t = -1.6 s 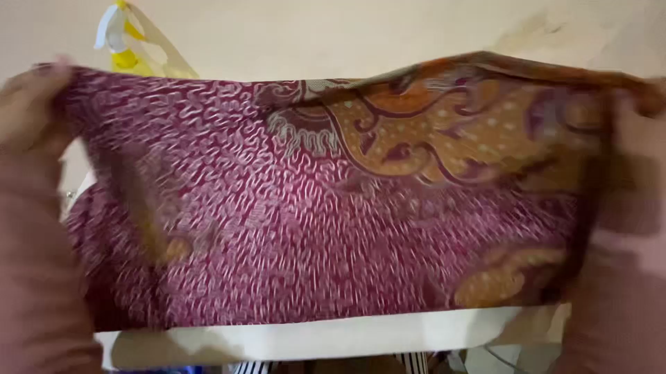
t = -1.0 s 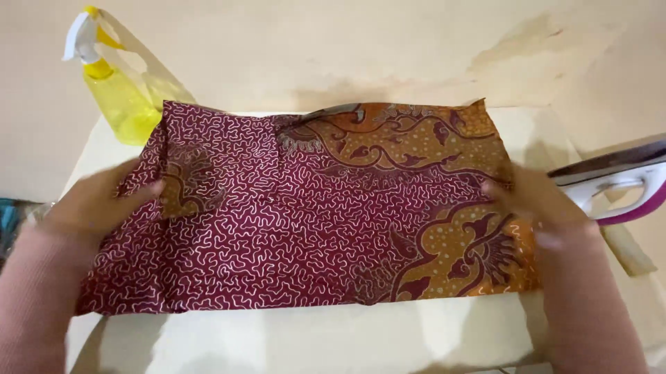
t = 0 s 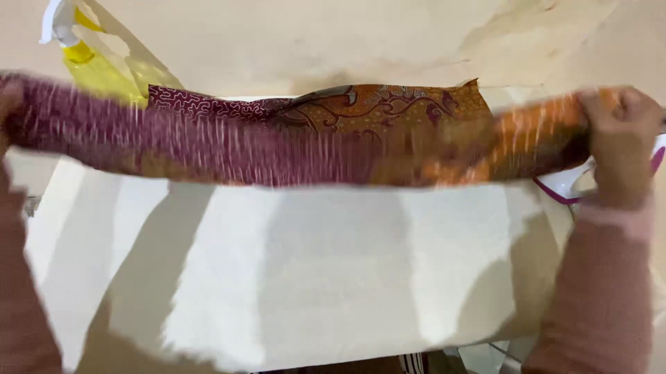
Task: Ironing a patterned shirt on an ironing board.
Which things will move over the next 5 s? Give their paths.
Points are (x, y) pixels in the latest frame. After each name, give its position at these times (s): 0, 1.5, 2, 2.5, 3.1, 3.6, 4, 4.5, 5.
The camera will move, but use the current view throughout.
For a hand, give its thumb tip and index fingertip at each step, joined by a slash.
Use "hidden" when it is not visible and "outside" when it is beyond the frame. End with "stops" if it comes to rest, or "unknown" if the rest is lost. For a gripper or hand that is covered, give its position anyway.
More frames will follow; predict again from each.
maroon and orange batik shirt: (312, 140) (297, 184) (290, 201) (307, 233) (326, 234) (313, 207) stops
right hand: (580, 92)/(588, 111) (575, 235)/(598, 225) (548, 277)/(565, 265) (530, 272)/(529, 263) (416, 251)/(415, 242) (423, 178)/(424, 176) (426, 121)/(436, 118) (433, 113)/(436, 111) (435, 112)/(446, 106)

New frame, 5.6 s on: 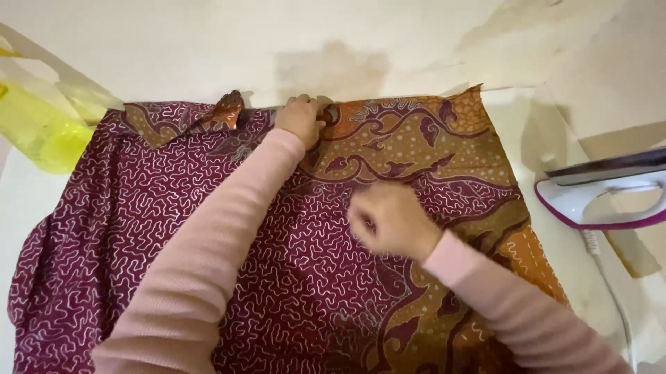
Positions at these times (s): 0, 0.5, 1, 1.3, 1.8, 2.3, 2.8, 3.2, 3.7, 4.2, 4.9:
maroon and orange batik shirt: (297, 234) (290, 231) (292, 229) (291, 226) (289, 222) (290, 222) (289, 240) (294, 259) (302, 241) (317, 232) (293, 213)
left hand: (324, 123)/(321, 106) (321, 119)/(317, 116) (330, 121)/(332, 108) (340, 120)/(341, 108) (341, 111)/(345, 103) (338, 98)/(342, 87) (293, 120)/(295, 115) (245, 250)/(239, 221) (91, 257)/(50, 258) (135, 148)/(104, 151) (54, 102)/(19, 106)
right hand: (355, 217)/(359, 225) (343, 267)/(353, 262) (343, 268)/(354, 260) (340, 268)/(351, 258) (341, 267)/(351, 258) (341, 267)/(350, 256) (358, 234)/(356, 219) (516, 257)/(518, 228) (526, 221)/(539, 235) (484, 136)/(500, 135) (481, 94)/(511, 76)

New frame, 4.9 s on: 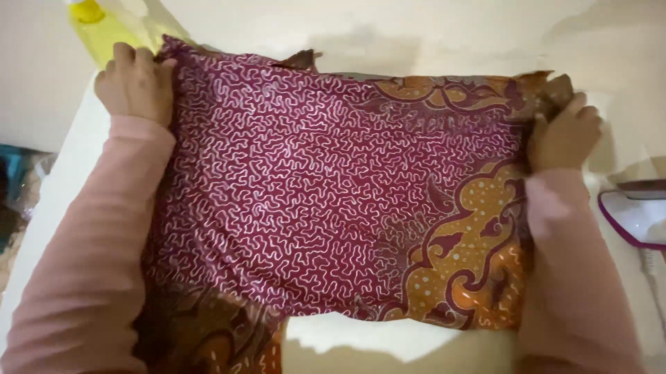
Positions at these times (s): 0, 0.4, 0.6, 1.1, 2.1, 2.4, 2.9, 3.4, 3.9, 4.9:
maroon and orange batik shirt: (343, 192) (347, 187) (351, 189) (357, 185) (351, 193) (347, 201) (351, 217) (347, 204) (343, 207) (355, 209)
left hand: (170, 59)/(146, 58) (141, 107)/(137, 125) (122, 113)/(118, 126) (184, 52)/(166, 53) (149, 284)/(134, 290) (130, 296)/(110, 302) (261, 316)/(234, 268) (279, 317)/(233, 258) (292, 330)/(284, 302) (305, 326)/(317, 306)
right hand: (542, 115)/(576, 102) (465, 188)/(489, 172) (469, 198)/(489, 170) (456, 190)/(482, 165) (593, 290)/(609, 298) (618, 293)/(613, 317) (385, 272)/(382, 237) (360, 223)/(369, 222) (368, 251)/(374, 235) (381, 311)/(375, 303)

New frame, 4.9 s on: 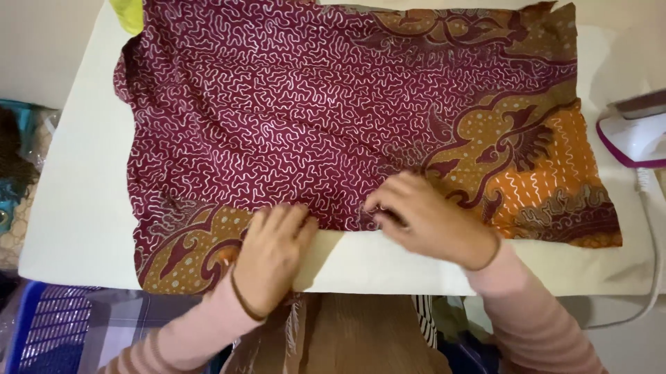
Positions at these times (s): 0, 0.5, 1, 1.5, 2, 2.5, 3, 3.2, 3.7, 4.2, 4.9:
left hand: (304, 241)/(315, 221) (351, 239)/(363, 218) (345, 217)/(346, 216) (364, 224)/(368, 220) (360, 217)/(360, 216) (410, 212)/(415, 193) (435, 204)/(435, 195) (438, 201)/(434, 195) (466, 193)/(466, 172) (517, 197)/(514, 183) (525, 179)/(525, 172)
right hand: (376, 216)/(371, 212) (418, 197)/(424, 186) (445, 233)/(439, 215) (449, 215)/(447, 213) (445, 210)/(446, 213) (461, 249)/(461, 238) (455, 240)/(459, 243) (454, 239)/(460, 243) (498, 254)/(493, 256) (529, 246)/(534, 236) (527, 228)/(535, 220)

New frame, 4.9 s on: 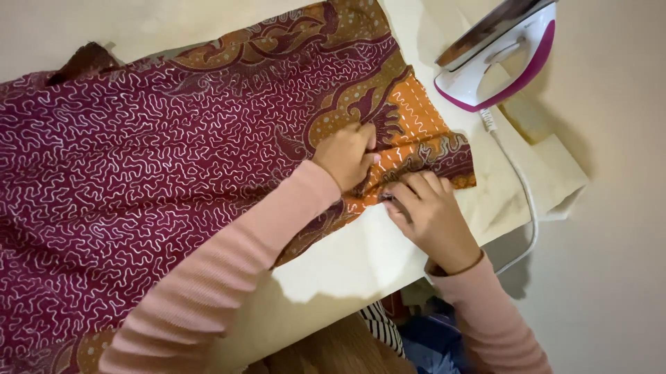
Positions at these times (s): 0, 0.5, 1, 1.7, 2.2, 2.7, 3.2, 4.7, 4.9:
left hand: (372, 158)/(369, 152) (343, 213)/(344, 212) (380, 235)/(382, 228) (394, 249)/(390, 220) (394, 250)/(393, 215) (382, 260)/(389, 228) (376, 281)/(391, 239) (377, 275)/(380, 254) (385, 272)/(390, 248)
right hand: (386, 204)/(390, 194) (402, 198)/(406, 195) (433, 184)/(432, 180) (426, 112)/(433, 106) (444, 91)/(442, 86) (391, 102)/(384, 83) (366, 97)/(360, 104) (229, 118)/(215, 112) (219, 124)/(215, 98)

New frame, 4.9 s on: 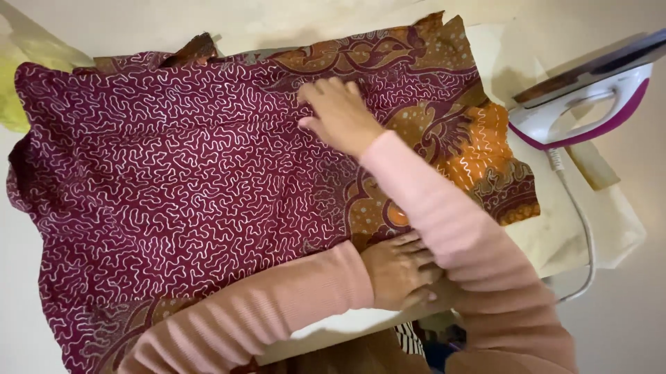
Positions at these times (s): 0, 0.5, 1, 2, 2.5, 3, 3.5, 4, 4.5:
maroon and orange batik shirt: (262, 171) (264, 173) (278, 193) (262, 181) (257, 186) (260, 198) (280, 194) (276, 191) (265, 190)
left hand: (433, 298)/(438, 274) (384, 287)/(406, 254) (323, 291)/(352, 269) unknown
right hand: (298, 127)/(297, 103) (555, 210)/(562, 231) (563, 194)/(578, 203) (542, 213)/(544, 224) (540, 219)/(548, 235) (533, 235)/(556, 265) (545, 254)/(559, 266) (542, 192)/(540, 191) (472, 120)/(473, 118)

